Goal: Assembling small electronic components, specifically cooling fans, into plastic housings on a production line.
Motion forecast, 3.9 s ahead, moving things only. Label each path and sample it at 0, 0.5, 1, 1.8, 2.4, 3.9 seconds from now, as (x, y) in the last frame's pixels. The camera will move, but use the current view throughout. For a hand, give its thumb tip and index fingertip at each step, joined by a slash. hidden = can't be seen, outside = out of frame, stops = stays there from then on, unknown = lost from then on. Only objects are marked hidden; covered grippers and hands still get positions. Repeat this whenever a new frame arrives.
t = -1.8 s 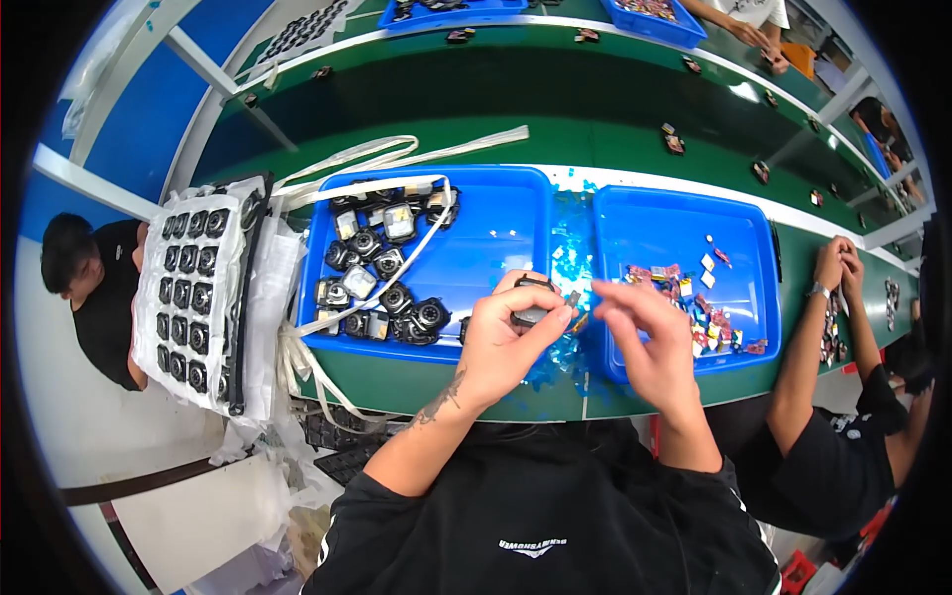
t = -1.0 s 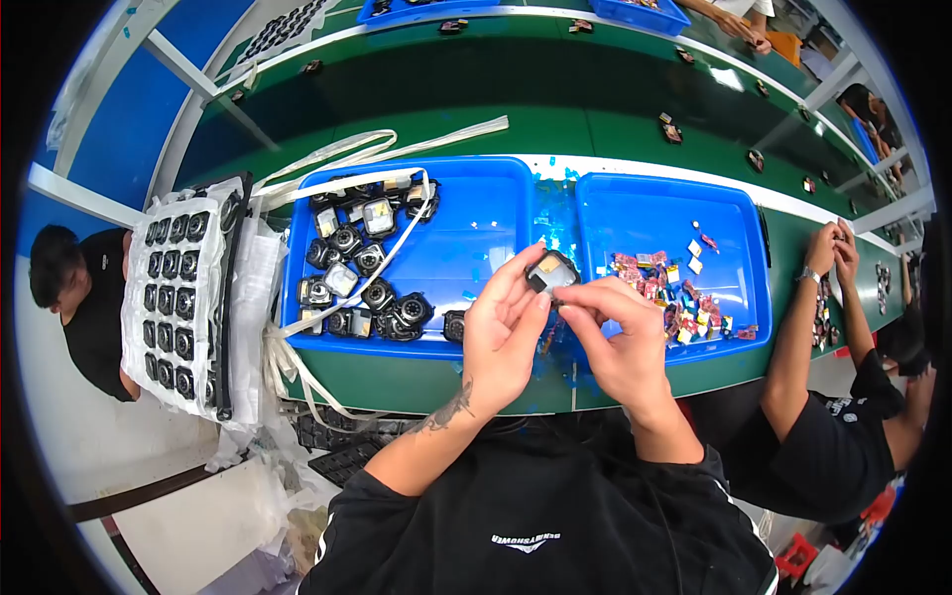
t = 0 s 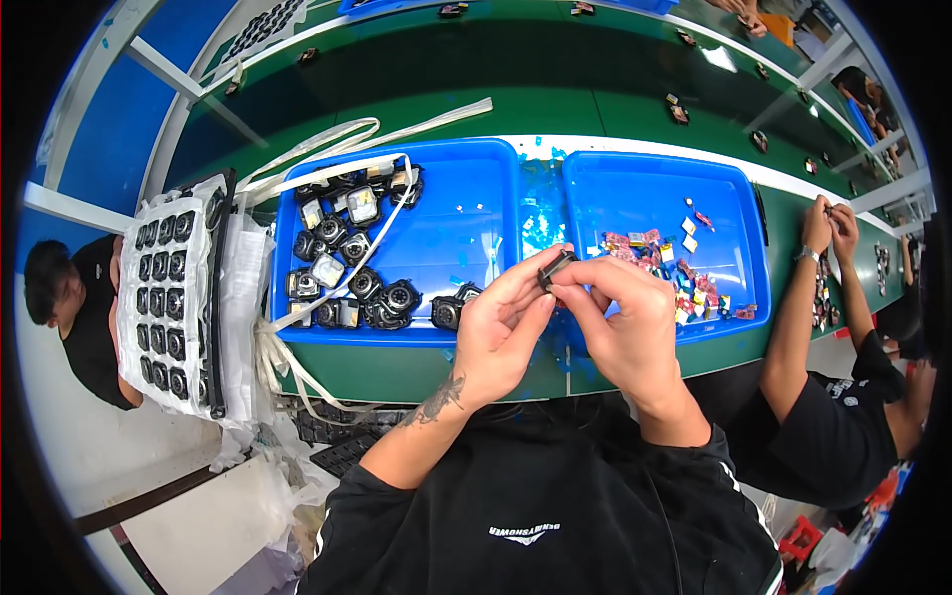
black plastic housing 1: (556, 271) (554, 281) (539, 262) (551, 303) (539, 301) (660, 107)
red circuit board with battery 1: hidden hidden (554, 294) (570, 319) (532, 310) (657, 105)
left hand: (551, 300)/(555, 246) (548, 310)/(551, 258) (531, 293)/(524, 246) (552, 330)/(560, 313) (546, 326)/(550, 280) (501, 296)/(506, 285)
right hand: (565, 287)/(564, 278) (561, 297)/(576, 294) (585, 310)/(587, 276) (579, 324)/(579, 310) (556, 313)/(567, 275) (659, 237)/(661, 216)

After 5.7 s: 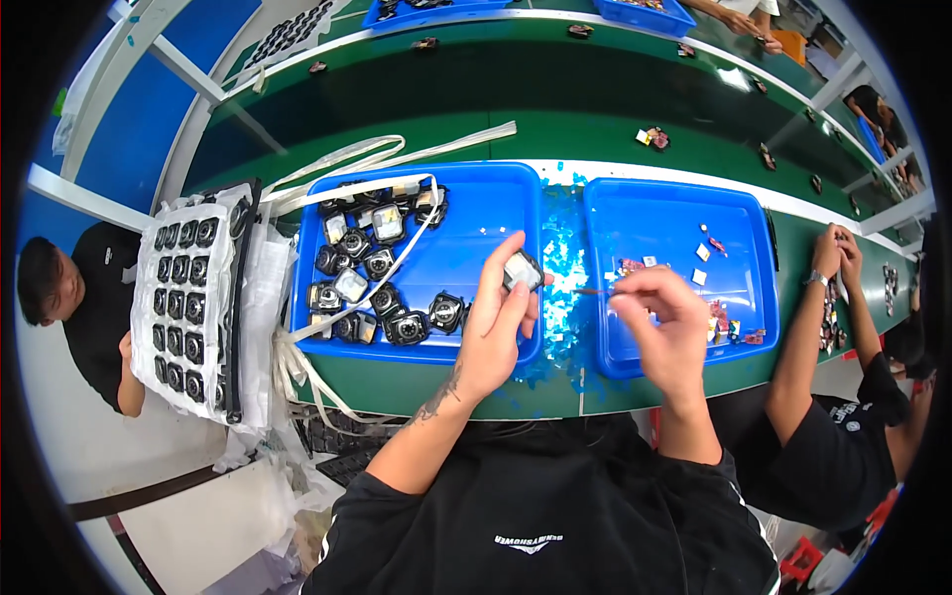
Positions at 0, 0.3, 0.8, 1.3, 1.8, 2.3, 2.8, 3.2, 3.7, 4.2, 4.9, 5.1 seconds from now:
black plastic housing 2: (522, 272) (515, 277) (558, 290) (563, 297) (567, 302) (587, 329) (556, 286) (566, 302) (558, 306) (565, 311) (578, 302) (577, 302)
red circuit board with battery 2: (595, 292) (561, 298) (564, 315) (564, 327) (569, 333) (581, 354) (581, 316) (592, 327) (585, 326) (582, 328) (579, 319) (583, 318)
left hand: (525, 285)/(519, 240) (515, 289)/(517, 249) (550, 298)/(556, 265) (552, 325)/(555, 274) (559, 331)/(563, 278) (563, 351)/(583, 299) (543, 309)/(539, 253) (564, 329)/(587, 300) (561, 328)/(571, 307) (570, 341)/(576, 328) (574, 337)/(586, 287) (569, 335)/(581, 289)
right hand: (611, 303)/(616, 287) (571, 310)/(571, 296) (577, 306)/(581, 295) (573, 314)/(573, 307) (579, 317)/(581, 312) (586, 335)/(622, 321) (596, 321)/(601, 293) (603, 318)/(599, 313) (597, 314)/(600, 288) (591, 325)/(601, 292) (590, 320)/(625, 317) (588, 320)/(624, 323)

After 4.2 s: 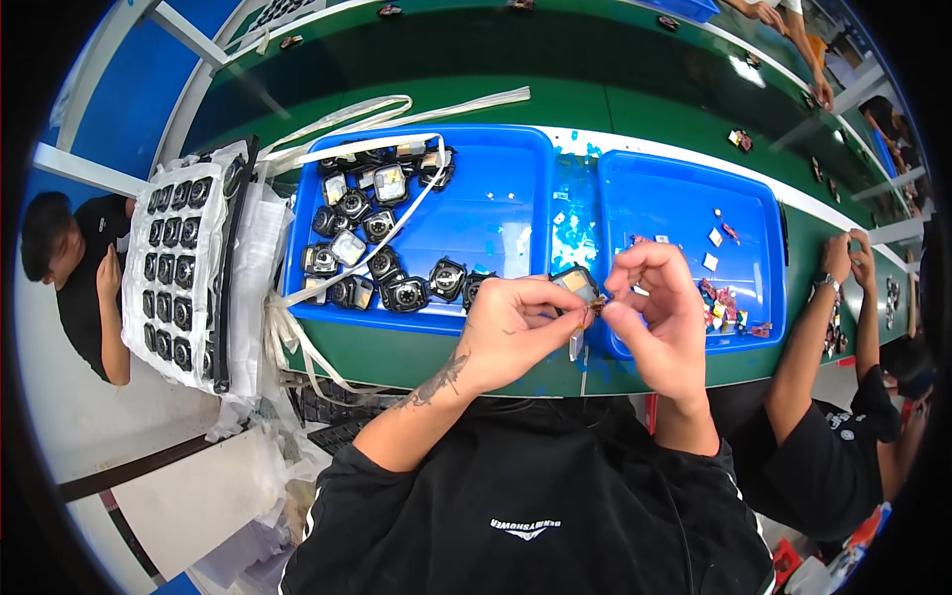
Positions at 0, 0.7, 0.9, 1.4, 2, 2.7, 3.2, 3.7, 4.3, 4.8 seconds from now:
black plastic housing 2: (576, 286) (592, 278) (591, 278) (585, 274) (606, 105) (718, 112) stops
black plastic housing 3: (478, 292) (478, 292) (478, 292) (478, 292) (478, 292) (478, 292) (479, 282) (534, 311) (534, 300) (605, 234)
black plastic housing 5: hidden hidden hidden hidden hidden hidden (506, 252) (506, 207) stops
red circuit board with battery 2: (595, 305) (593, 296) (598, 295) (587, 286) (599, 105) (715, 110) stops
red circuit board with battery 3: (729, 231) (729, 231) (729, 231) (729, 231) (729, 231) (729, 231) (729, 231) (729, 231) (716, 225) (664, 276)
left hand: (580, 317)/(586, 304) (584, 314)/(601, 262) (579, 311)/(595, 264) (579, 301)/(574, 244) (469, 520)/(447, 519) (479, 301)/(480, 259) (496, 295)/(481, 281) (532, 345)/(541, 302) (524, 288)/(533, 273) (643, 302)/(646, 261)
right hand: (604, 303)/(618, 269) (602, 297)/(639, 298) (600, 297)/(638, 303) (590, 293)/(614, 250) (613, 114)/(617, 94) (702, 112)/(699, 104) (645, 290)/(645, 275) (556, 300)/(544, 288) (709, 218)/(717, 211) (684, 268)/(681, 257)

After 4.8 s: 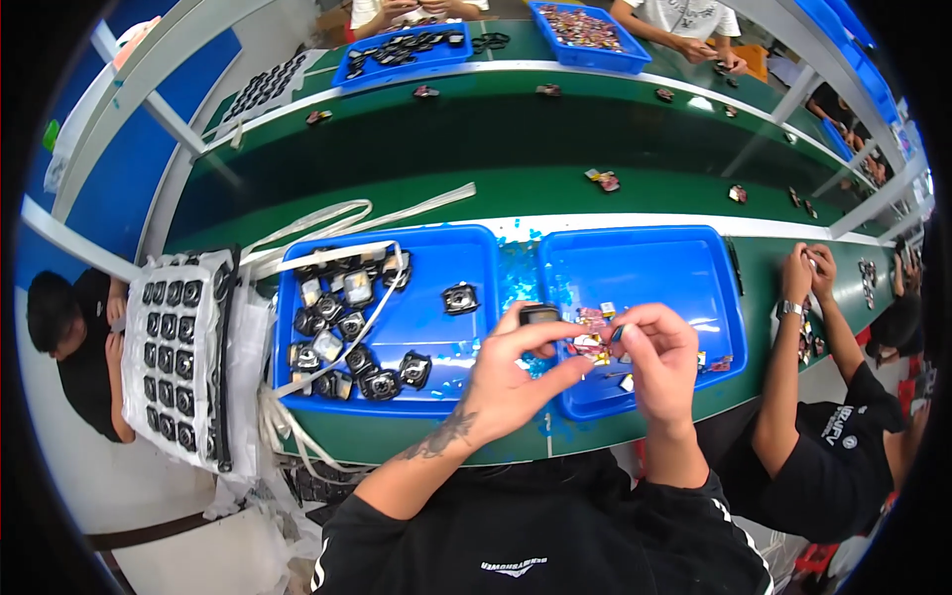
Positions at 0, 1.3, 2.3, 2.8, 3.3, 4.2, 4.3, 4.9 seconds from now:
black plastic housing 3: (540, 317) (471, 352) (507, 358) (513, 358) (514, 359) (501, 346) (498, 343) (491, 368)
red circuit board with battery 3: (598, 345) (503, 360) (516, 380) (520, 385) (521, 385) (520, 368) (523, 367) (523, 384)
left hand: (584, 369)/(583, 333) (512, 374)/(509, 363) (512, 386)/(510, 329) (517, 385)/(517, 330) (519, 385)/(516, 331) (506, 375)/(513, 338) (506, 375)/(519, 344) (507, 394)/(507, 375)
right hand: (619, 332)/(615, 323) (552, 367)/(550, 356) (524, 372)/(523, 362) (524, 372)/(523, 362) (523, 372)/(524, 364) (548, 377)/(552, 342) (547, 379)/(548, 343) (540, 383)/(538, 373)

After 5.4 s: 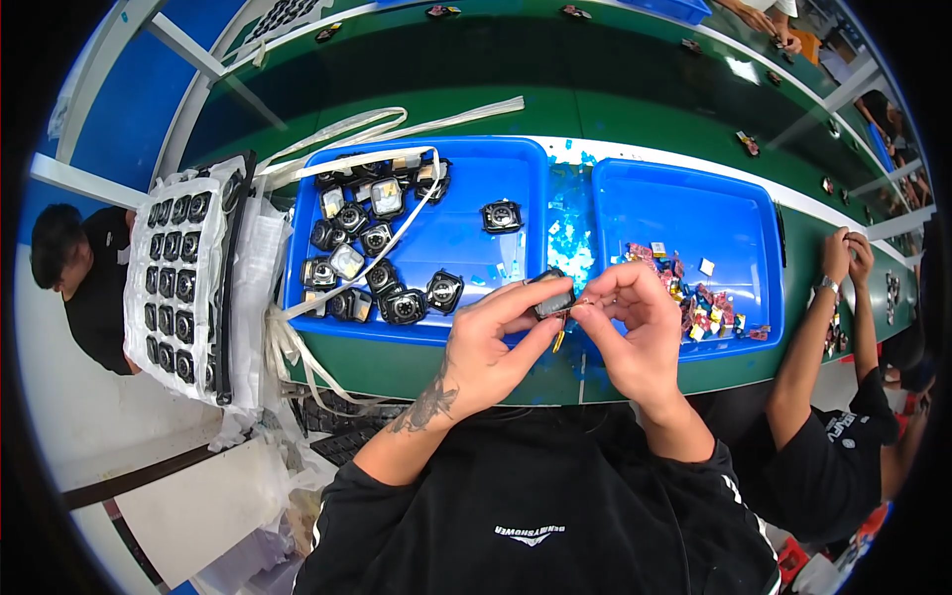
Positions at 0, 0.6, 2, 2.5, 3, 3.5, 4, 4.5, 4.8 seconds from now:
black plastic housing 3: (552, 295) (540, 298) (670, 126) stops
black plastic housing 4: (403, 305) (403, 305) (536, 302) (529, 283) (563, 276) (559, 297) (549, 300) (562, 286) (548, 294)
red circuit board with battery 3: (567, 314) (545, 309) (662, 123) stops
red circuit board with battery 4: hidden hidden hidden (709, 297) (688, 306) (588, 312) (574, 340) (564, 330) (559, 316)
left hand: (556, 323)/(565, 284) (547, 323)/(550, 269) (516, 318)/(532, 306) (528, 290)/(521, 248) (592, 321)/(597, 279) (585, 322)/(584, 310) (558, 319)/(573, 305) (559, 310)/(554, 255) (548, 300)/(547, 259)
right hand: (574, 309)/(590, 289) (560, 307)/(577, 276) (544, 310)/(534, 296) (710, 299)/(712, 289) (697, 287)/(698, 282) (596, 307)/(605, 303) (584, 314)/(579, 294) (568, 299)/(571, 282) (569, 310)/(576, 296)

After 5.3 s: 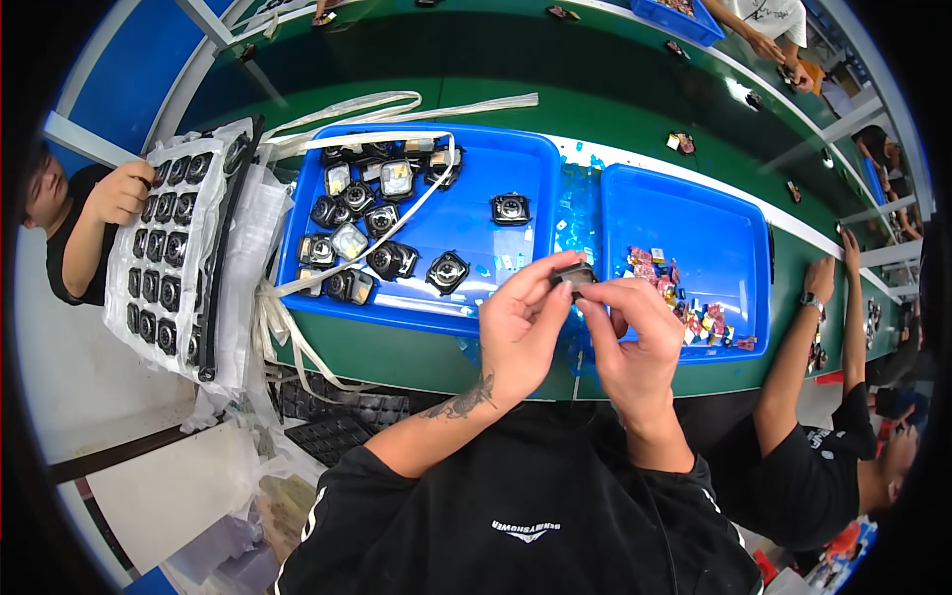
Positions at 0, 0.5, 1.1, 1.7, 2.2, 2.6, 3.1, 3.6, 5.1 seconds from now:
black plastic housing 4: (573, 278) (584, 281) (587, 295) (578, 281) (578, 299) (574, 309) (579, 302) (567, 287) (639, 165)
red circuit board with battery 4: hidden hidden hidden (577, 319) (589, 333) (585, 328) (578, 322) (568, 309) (641, 180)
left hand: (563, 287)/(563, 249) (572, 310)/(576, 263) (570, 318)/(580, 270) (557, 308)/(587, 280) (567, 334)/(592, 303) (572, 333)/(584, 319) (568, 324)/(580, 279) (560, 308)/(558, 259) (473, 279)/(461, 234)
right hand: (590, 302)/(596, 290) (586, 301)/(592, 293) (588, 306)/(604, 307) (600, 327)/(600, 312) (604, 331)/(605, 322) (596, 327)/(608, 311) (585, 317)/(608, 293) (575, 306)/(591, 257) (642, 173)/(646, 140)

